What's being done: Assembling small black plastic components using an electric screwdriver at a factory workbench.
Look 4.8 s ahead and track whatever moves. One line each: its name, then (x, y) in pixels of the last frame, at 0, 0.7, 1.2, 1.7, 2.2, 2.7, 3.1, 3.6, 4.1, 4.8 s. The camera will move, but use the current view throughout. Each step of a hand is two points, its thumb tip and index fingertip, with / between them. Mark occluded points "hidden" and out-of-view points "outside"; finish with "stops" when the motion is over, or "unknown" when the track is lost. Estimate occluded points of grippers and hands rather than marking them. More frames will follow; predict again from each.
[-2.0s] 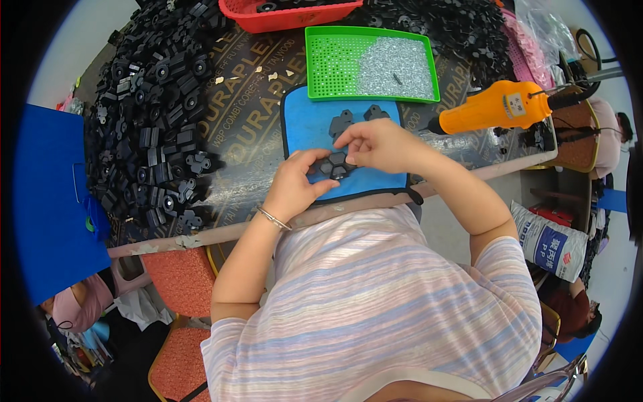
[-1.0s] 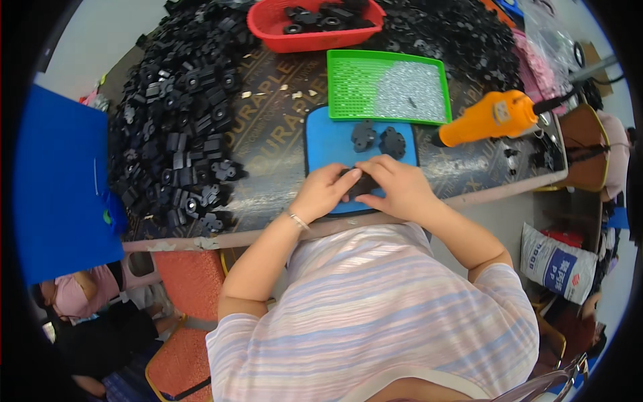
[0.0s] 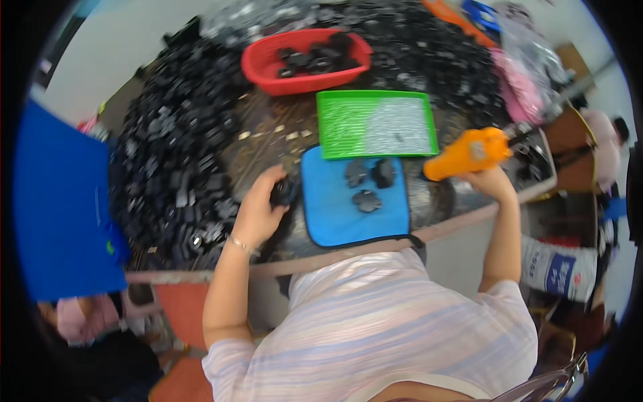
black plastic housing: (283, 191) (314, 197) (330, 212) (323, 212) (336, 215) (330, 220) (331, 223) stops
flat black plastic cover plate: hidden hidden hidden (458, 206) (349, 228) (354, 217) (335, 220) (340, 211) (335, 217) (332, 224)
left hand: (281, 204)/(282, 172) (318, 212)/(306, 192) (332, 230)/(322, 202) (323, 225)/(311, 199) (331, 241)/(322, 212) (340, 238)/(329, 193) (347, 238)/(324, 205) (328, 206)/(333, 196) (331, 238)/(329, 200) (329, 235)/(331, 209)
right hand: (460, 177)/(459, 166) (441, 100)/(437, 94) (451, 119)/(455, 112) (463, 203)/(460, 196) (354, 237)/(349, 234) (362, 225)/(360, 213) (347, 235)/(339, 196) (347, 218)/(337, 199) (344, 226)/(341, 207) (343, 237)/(340, 220)

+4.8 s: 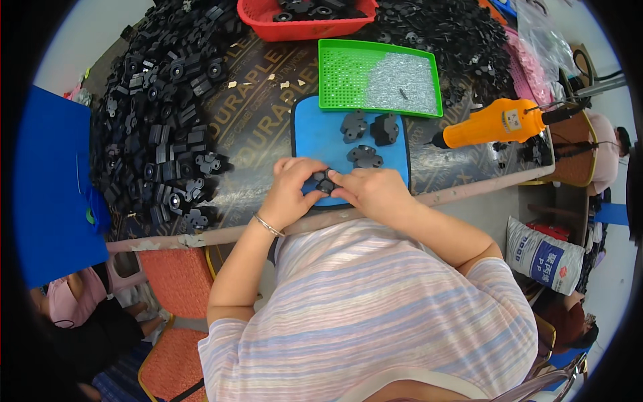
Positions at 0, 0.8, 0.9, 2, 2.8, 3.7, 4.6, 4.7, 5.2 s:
black plastic housing: (323, 182) (339, 176) stops
flat black plastic cover plate: (325, 181) (339, 175) stops
flat black plastic cover plate: hidden hidden hidden hidden (450, 187) (310, 143) (309, 142) (319, 139) (313, 147)
left hand: (320, 194)/(323, 165) (287, 151)/(279, 138) (268, 157)/(262, 134) (307, 169)/(314, 121) (316, 176)/(308, 142) (318, 161)/(290, 115) (309, 149)/(304, 128) (304, 144)/(302, 136) (300, 136)/(294, 127)
right hand: (336, 196)/(332, 177) (384, 188)/(382, 172) (386, 188)/(384, 173) (442, 68)/(445, 57) (451, 185)/(450, 172) (314, 138)/(309, 130) (325, 137)/(318, 126) (334, 126)/(327, 111) (370, 138)/(367, 122)

